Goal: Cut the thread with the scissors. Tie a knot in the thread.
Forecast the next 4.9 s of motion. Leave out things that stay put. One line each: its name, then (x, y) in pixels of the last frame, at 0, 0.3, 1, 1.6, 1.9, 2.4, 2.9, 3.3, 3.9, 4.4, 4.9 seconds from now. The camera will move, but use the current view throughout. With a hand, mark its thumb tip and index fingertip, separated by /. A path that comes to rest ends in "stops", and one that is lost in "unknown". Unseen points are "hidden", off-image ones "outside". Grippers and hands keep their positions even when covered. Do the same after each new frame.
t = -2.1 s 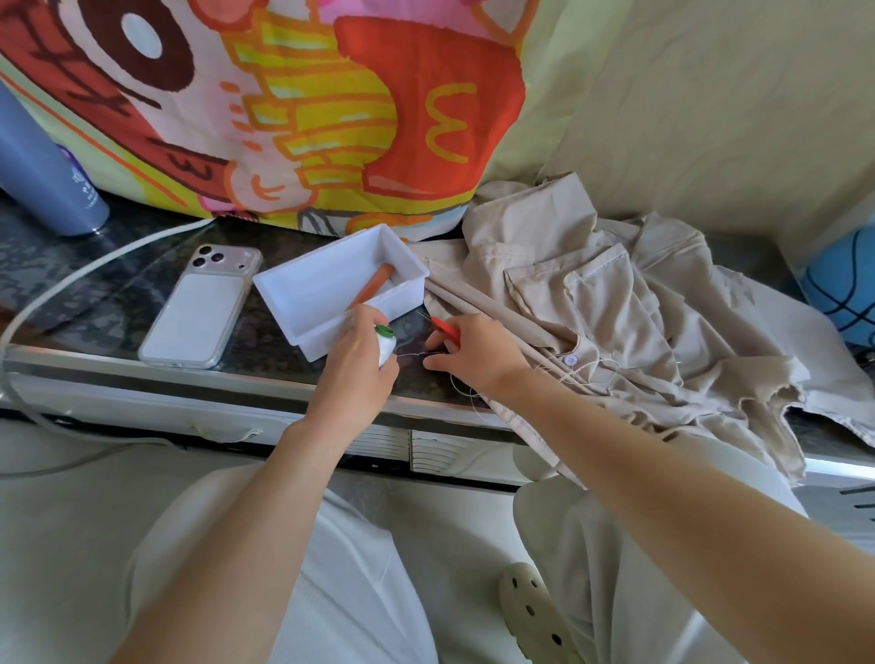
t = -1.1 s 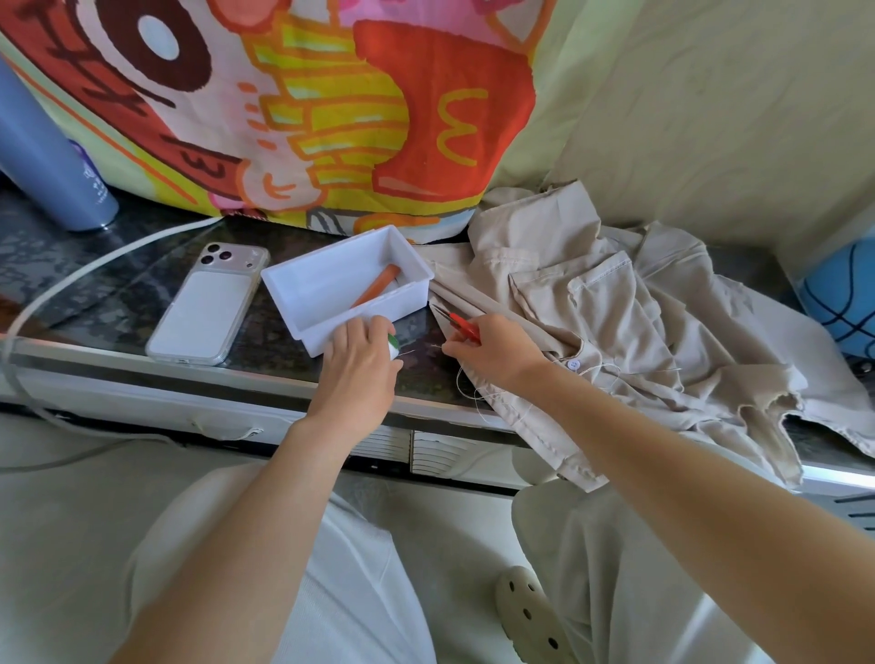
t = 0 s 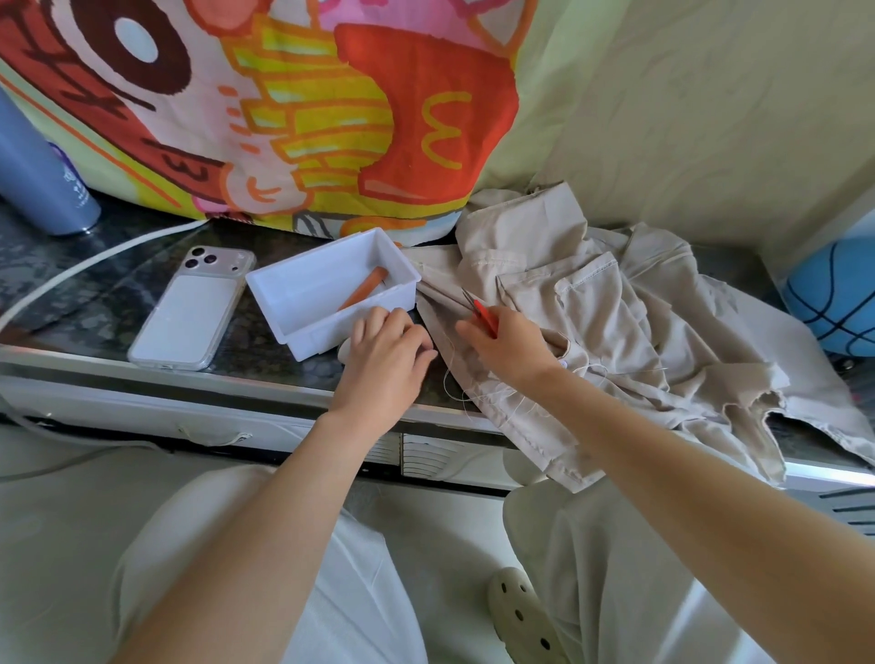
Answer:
white thread spool with green core: (346, 352) (354, 361) (354, 361) (346, 367) (376, 372) (422, 327) (403, 328) stops
red thread snips: (483, 314) (475, 313) (468, 328) stops
length of white thread: (447, 385) (447, 385) (452, 387) (455, 383) (453, 383) (457, 381) (481, 370) (509, 370) (542, 381) (559, 380) (562, 377)
left hand: (427, 352)/(418, 351) (456, 359)/(442, 357) (446, 350)/(441, 355) (442, 365)/(434, 345) (380, 370)/(381, 342) (427, 327)/(429, 302) (491, 341)/(506, 339) (512, 340)/(522, 339) (543, 345)/(554, 351) (559, 344)/(576, 353) (564, 340)/(569, 354)
right hand: (460, 318)/(473, 336) (466, 314)/(479, 306) (451, 348)/(456, 381) (458, 343)/(468, 364) (457, 348)/(458, 359) (462, 349)/(466, 364) (479, 352)/(479, 369) (516, 348)/(510, 342) (562, 317)/(547, 338) (570, 332)/(565, 337) (580, 321)/(575, 323)

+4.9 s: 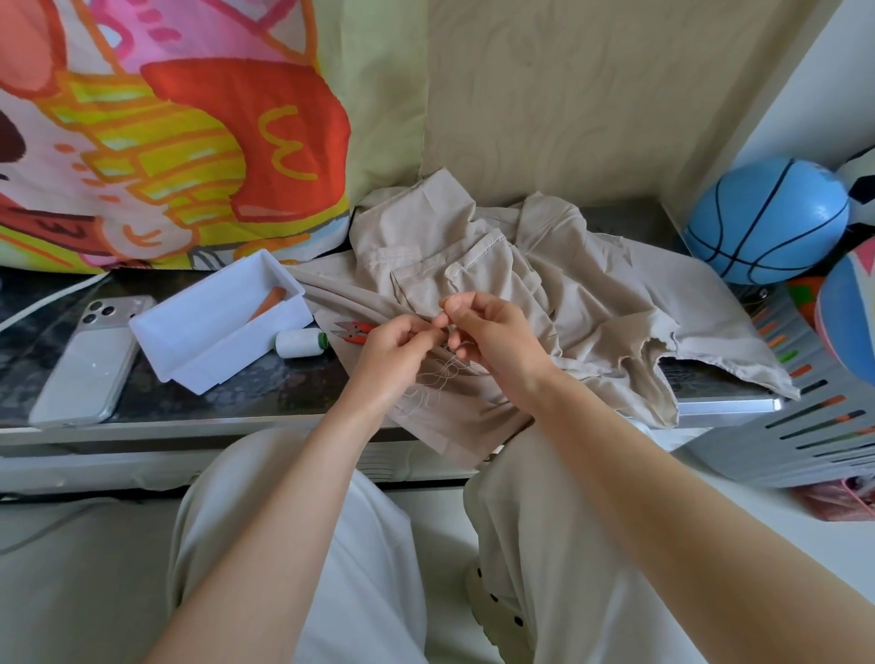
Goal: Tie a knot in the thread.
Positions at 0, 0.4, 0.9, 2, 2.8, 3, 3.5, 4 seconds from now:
length of white thread: (439, 363) (427, 363) (423, 357) (446, 342) (440, 331) (440, 331) (447, 327) (437, 331)
left hand: (439, 326)/(443, 338) (425, 328)/(432, 340) (429, 323)/(433, 333) (444, 321)/(462, 321) (436, 315)/(437, 324) (435, 322)/(440, 335) (441, 320)/(449, 316) (421, 312)/(429, 317)
right hand: (448, 305)/(439, 308) (434, 340)/(431, 343) (421, 355)/(413, 363) (443, 311)/(430, 314) (441, 315)/(430, 308) (440, 317)/(430, 298) (444, 314)/(432, 306) (453, 303)/(443, 307)

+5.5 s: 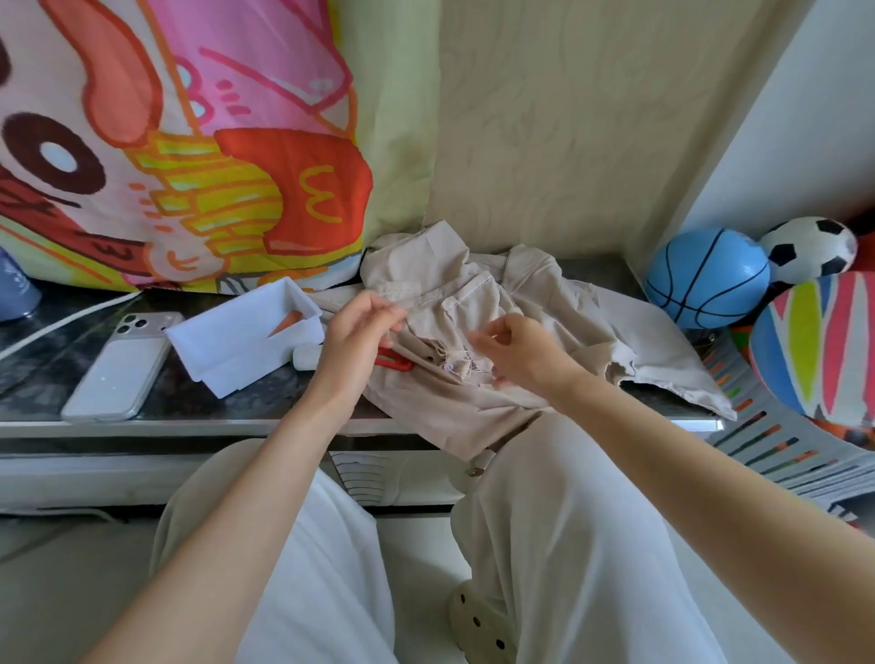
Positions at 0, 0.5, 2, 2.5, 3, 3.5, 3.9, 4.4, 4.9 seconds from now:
length of white thread: (440, 345) (390, 307) (455, 360) (457, 390) (460, 378) (438, 368) (452, 400) (471, 442) (476, 453)
left hand: (399, 307)/(402, 320) (364, 261)/(370, 280) (447, 332)/(469, 299) (431, 333)/(438, 341) (442, 313)/(452, 327) (387, 274)/(402, 287) (391, 353)/(403, 350) (477, 428)/(495, 430) (451, 497)/(466, 523)
right hand: (467, 329)/(475, 342) (417, 288)/(408, 306) (448, 335)/(441, 359) (468, 350)/(453, 366) (446, 353)/(435, 364) (453, 404)/(447, 430) (467, 350)/(448, 372) (492, 332)/(475, 349) (525, 347)/(511, 362)

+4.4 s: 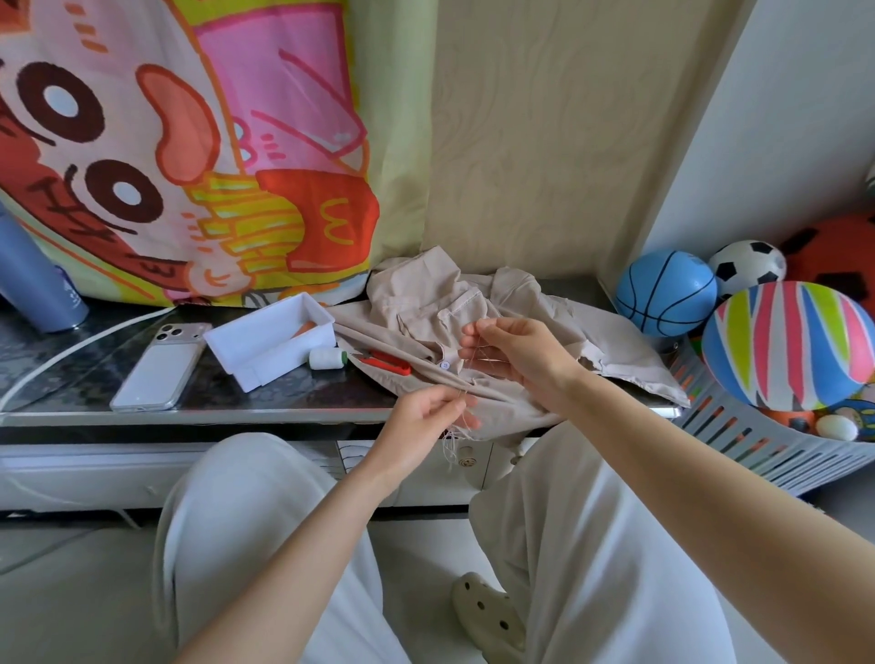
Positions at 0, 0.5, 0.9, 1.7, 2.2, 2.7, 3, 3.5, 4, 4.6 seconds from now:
length of white thread: (459, 411) (464, 423) (444, 441) (442, 416) (425, 440) (430, 441) (448, 388) (413, 444) (453, 437) (438, 442)
left hand: (464, 401)/(478, 402) (444, 461)/(456, 478) (408, 499)/(421, 512) (418, 423)/(435, 441) (399, 470)/(410, 501) (421, 494)/(428, 469) (465, 367)/(480, 357) (450, 379)/(468, 391) (448, 377)/(449, 403) (438, 391)/(449, 406)
right hand: (475, 323)/(461, 335) (503, 339)/(491, 349) (501, 343)/(489, 354) (474, 344)/(461, 343) (504, 326)/(491, 327) (492, 324)/(479, 328) (466, 336)/(453, 343) (499, 347)/(491, 352) (478, 407)/(477, 424) (441, 381)/(464, 398)

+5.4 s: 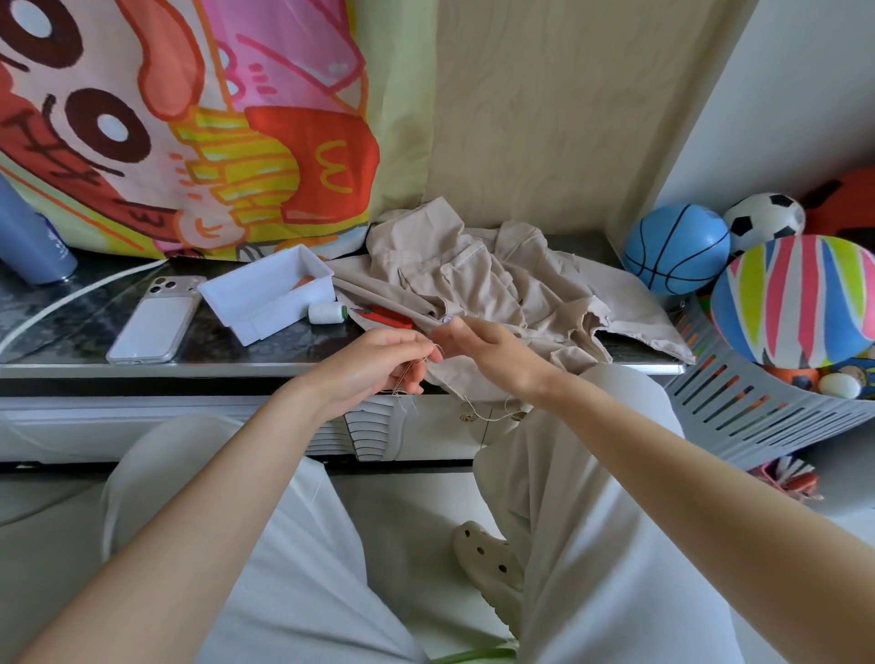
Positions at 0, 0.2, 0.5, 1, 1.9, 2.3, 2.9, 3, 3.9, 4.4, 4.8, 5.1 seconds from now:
length of white thread: (458, 394) (442, 384) (434, 379) (442, 373) (429, 373) (414, 376) (461, 400) (461, 400) (410, 360) (414, 390) (433, 383) (446, 403)
left hand: (434, 346)/(443, 364) (430, 347)/(445, 363) (426, 357)/(451, 375) (420, 397)/(433, 400) (376, 348)/(389, 351) (356, 347)/(374, 347) (451, 383)/(454, 400) (452, 387)/(454, 403) (298, 355)/(310, 359) (321, 322)/(331, 332) (402, 327)/(400, 346) (446, 320)/(482, 335)
right hand: (445, 319)/(427, 344) (424, 337)/(426, 355) (448, 348)/(451, 357) (455, 344)/(463, 354) (474, 377)/(491, 390) (475, 391)/(501, 401) (464, 376)/(474, 389) (463, 374)/(471, 389) (493, 379)/(492, 375) (479, 407)/(471, 387) (412, 352)/(405, 368) (447, 304)/(435, 320)

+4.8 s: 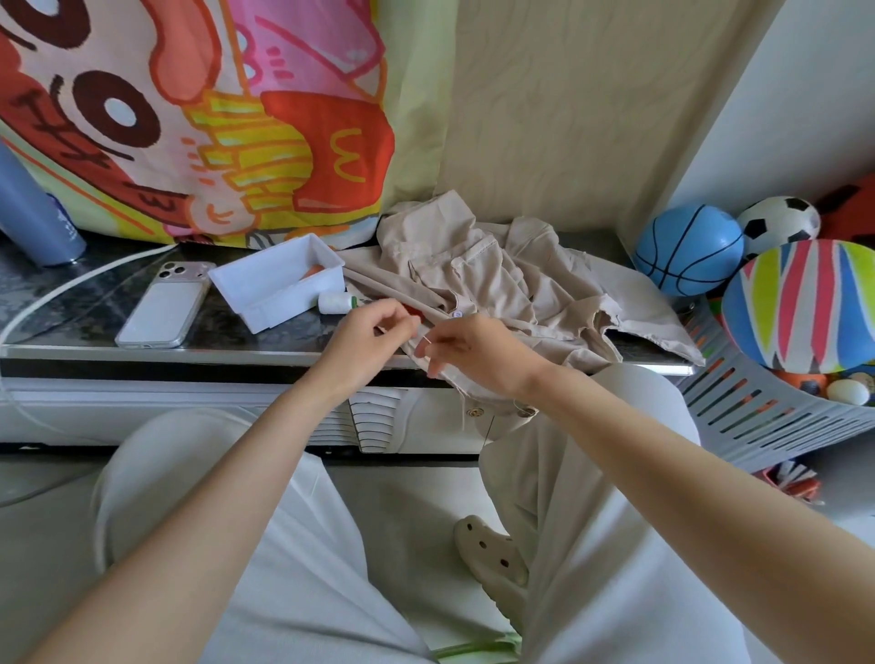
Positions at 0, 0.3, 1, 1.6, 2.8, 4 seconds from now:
length of white thread: (446, 375) (459, 395) (458, 397) (478, 341) (390, 314) (373, 363)
left hand: (416, 318)/(413, 337) (461, 312)/(497, 328) (433, 338)/(441, 344) (421, 325)/(431, 326) (317, 220)/(337, 215) (333, 343)/(364, 319)
right hand: (425, 344)/(418, 359) (462, 297)/(450, 312) (463, 335)/(474, 347) (519, 346)/(519, 349) (471, 259)/(461, 262) (446, 290)/(430, 297)

